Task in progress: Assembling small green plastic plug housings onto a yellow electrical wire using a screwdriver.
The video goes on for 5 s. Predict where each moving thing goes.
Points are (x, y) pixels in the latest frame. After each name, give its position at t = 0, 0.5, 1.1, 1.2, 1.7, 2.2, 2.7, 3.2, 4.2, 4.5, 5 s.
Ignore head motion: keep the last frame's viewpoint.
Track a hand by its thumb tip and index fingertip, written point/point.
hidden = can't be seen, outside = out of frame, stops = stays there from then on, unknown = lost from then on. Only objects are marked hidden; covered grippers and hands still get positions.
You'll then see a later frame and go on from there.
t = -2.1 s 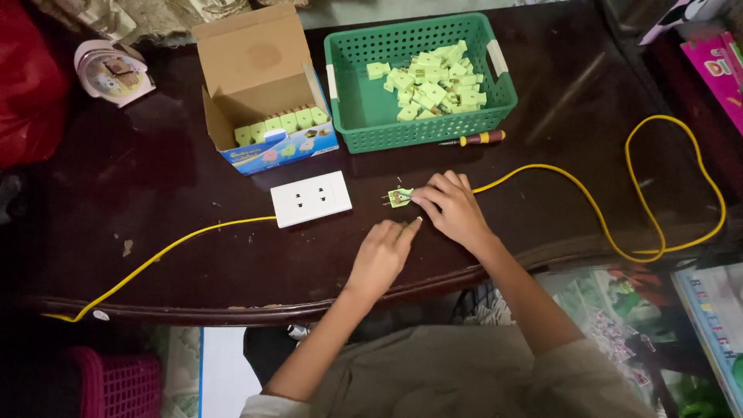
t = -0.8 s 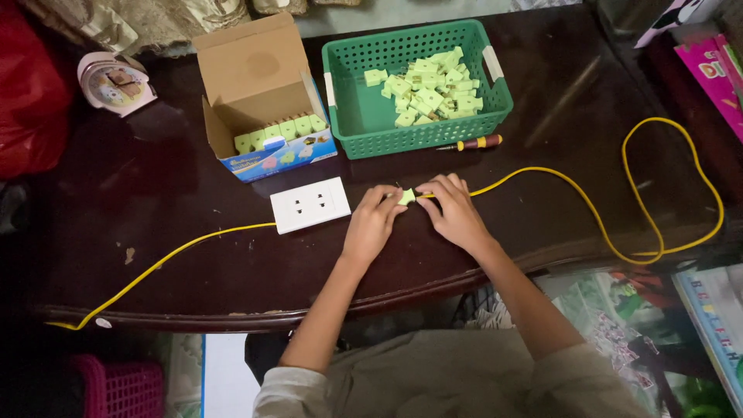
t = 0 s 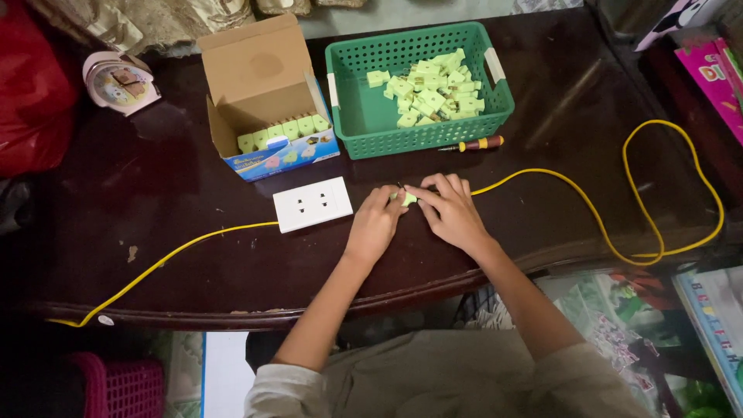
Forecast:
light green two-pin plug: (407, 199) (408, 205) (407, 208) (406, 208) (413, 190) (419, 178) (414, 185) stops
left hand: (408, 207)/(404, 195) (398, 210)/(402, 196) (405, 211)/(404, 206) (405, 212)/(403, 206) (401, 201)/(383, 177) (404, 190)/(397, 195) (417, 191)/(396, 173) (417, 190)/(405, 165) (410, 183)/(397, 162) (415, 190)/(410, 184) (409, 187)/(407, 193)
right hand: (420, 202)/(408, 192) (414, 210)/(409, 198) (410, 215)/(408, 206) (411, 214)/(407, 206) (418, 195)/(416, 189) (426, 184)/(421, 183) (421, 191)/(414, 187) stops

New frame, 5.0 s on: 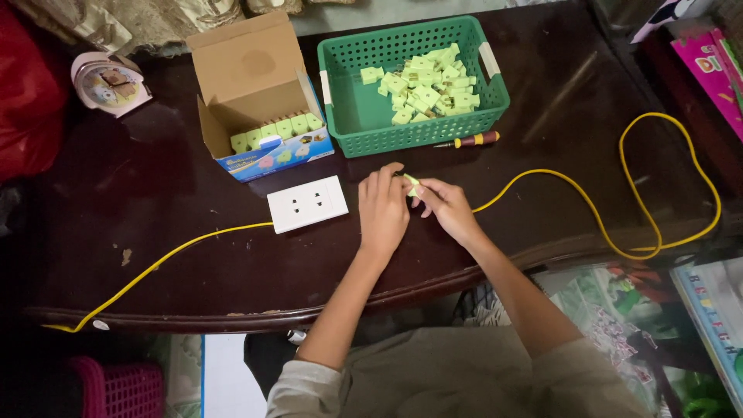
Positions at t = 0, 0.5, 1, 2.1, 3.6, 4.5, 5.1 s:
light green two-pin plug: (412, 185) (404, 188) (404, 188) (406, 185) (382, 182) (391, 169) (386, 165)
left hand: (407, 186)/(405, 191) (404, 212)/(394, 208) (406, 207)/(400, 208) (407, 190)/(392, 167) (379, 185)/(383, 188) (389, 169)/(396, 175) (383, 166)/(392, 174)
right hand: (417, 187)/(408, 185) (411, 193)/(407, 182) (410, 195)/(407, 184) (417, 191)/(411, 183) (400, 179)/(399, 173) (396, 167)/(397, 167) (390, 178)/(387, 173)

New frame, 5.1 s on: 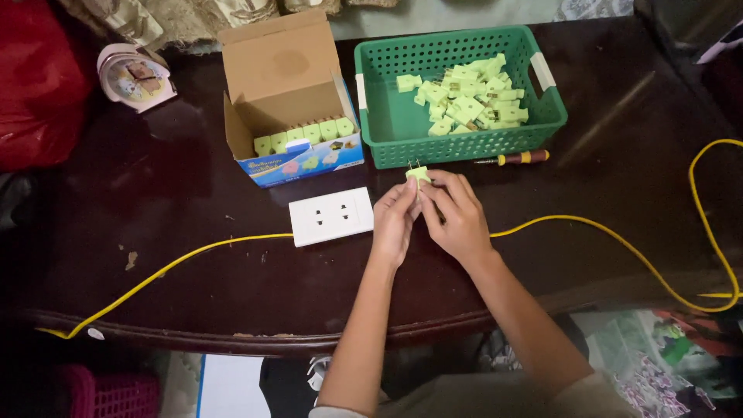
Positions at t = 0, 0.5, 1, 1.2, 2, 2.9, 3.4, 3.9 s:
maroon and yellow screwdriver: (518, 158) (518, 159) (498, 186) (473, 196) (465, 198) (462, 193) stops
right hand: (423, 192)/(420, 186) (516, 168)/(523, 153) (489, 184)/(486, 177) (459, 201)/(465, 190) (449, 205)/(458, 188) (440, 195)/(447, 180) stops

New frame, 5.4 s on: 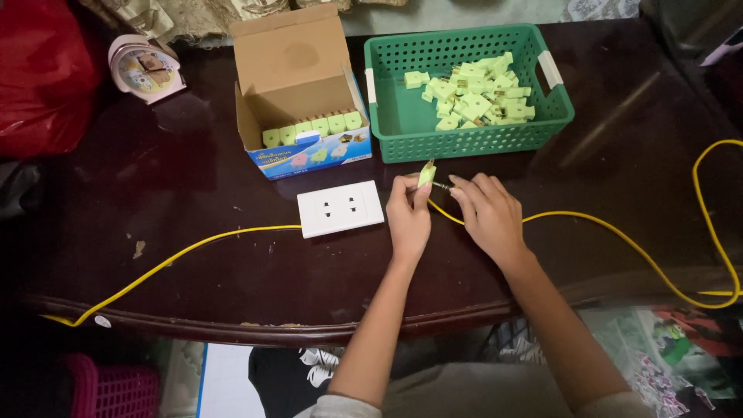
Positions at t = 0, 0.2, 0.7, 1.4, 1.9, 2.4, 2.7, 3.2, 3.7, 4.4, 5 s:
maroon and yellow screwdriver: (464, 194) (463, 198) (462, 194) (461, 197) (460, 194) (457, 197) (459, 199) (458, 203) (453, 209) (456, 207) (485, 171)
right hand: (452, 190)/(452, 185) (439, 205)/(456, 183) (452, 187)/(452, 182) (447, 192)/(451, 183) (451, 188)/(453, 185) (447, 196)/(455, 190) (449, 194)/(452, 192) (448, 199)/(456, 189) (443, 205)/(451, 196) (448, 192)/(450, 213) (464, 172)/(474, 163)

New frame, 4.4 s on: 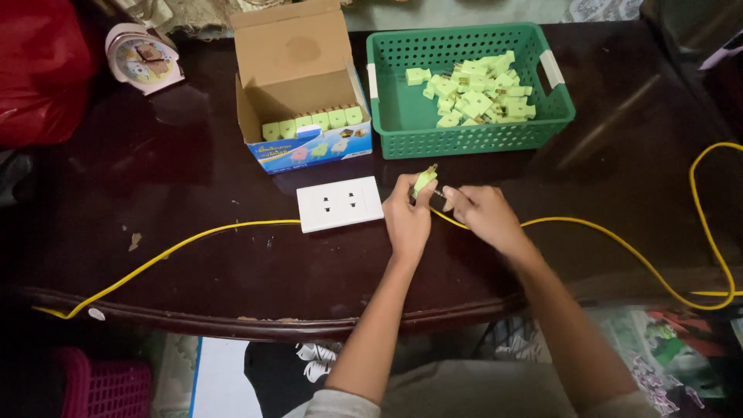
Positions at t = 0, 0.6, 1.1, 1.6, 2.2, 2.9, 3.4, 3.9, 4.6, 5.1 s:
light green two-pin plug: (425, 180) (422, 176) (397, 178) (374, 188) (356, 191) stops
yellow electrical wire: (701, 307) (699, 303) (687, 304) (654, 289) (600, 246) (599, 244) (600, 244) (598, 243) (606, 248) (605, 248)
maroon and yellow screwdriver: (463, 202) (488, 167) (473, 244) stops
left hand: (433, 182)/(426, 181) (430, 176)/(421, 172) (390, 179)/(373, 162) (356, 218)/(303, 194) (362, 226)/(304, 188) stops
right hand: (449, 190)/(451, 210) (466, 170)/(475, 161) (410, 223)/(403, 212) (381, 186)/(383, 181) (347, 199)/(359, 193) (350, 211)/(361, 195) (353, 208)/(353, 193) (348, 210)/(351, 190) (348, 205)/(348, 179) (352, 206)/(356, 185)

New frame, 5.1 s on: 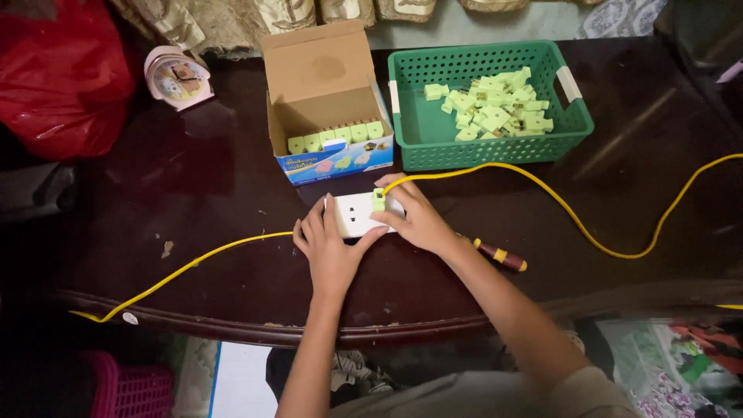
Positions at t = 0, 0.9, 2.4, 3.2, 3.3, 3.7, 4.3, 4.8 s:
light green two-pin plug: (378, 200) (378, 202) (378, 202) (383, 193) (384, 191) (424, 190) (481, 205) (466, 202)
yellow electrical wire: (627, 257) (625, 254) (625, 255) (630, 257) (627, 256) (644, 262) (681, 279) (668, 274)
left hand: (385, 232)/(329, 197) (385, 232)/(329, 197) (384, 232)/(329, 197) (384, 233)/(329, 198) (382, 233)/(327, 197) (429, 220)/(406, 177) (493, 225)/(481, 195) (470, 211)/(464, 185)
right hand: (374, 214)/(378, 194) (374, 220)/(375, 189) (370, 215)/(381, 199) (369, 205)/(379, 183) (368, 203)/(380, 183) (421, 199)/(423, 180) (484, 204)/(472, 196) (494, 261)/(504, 251)

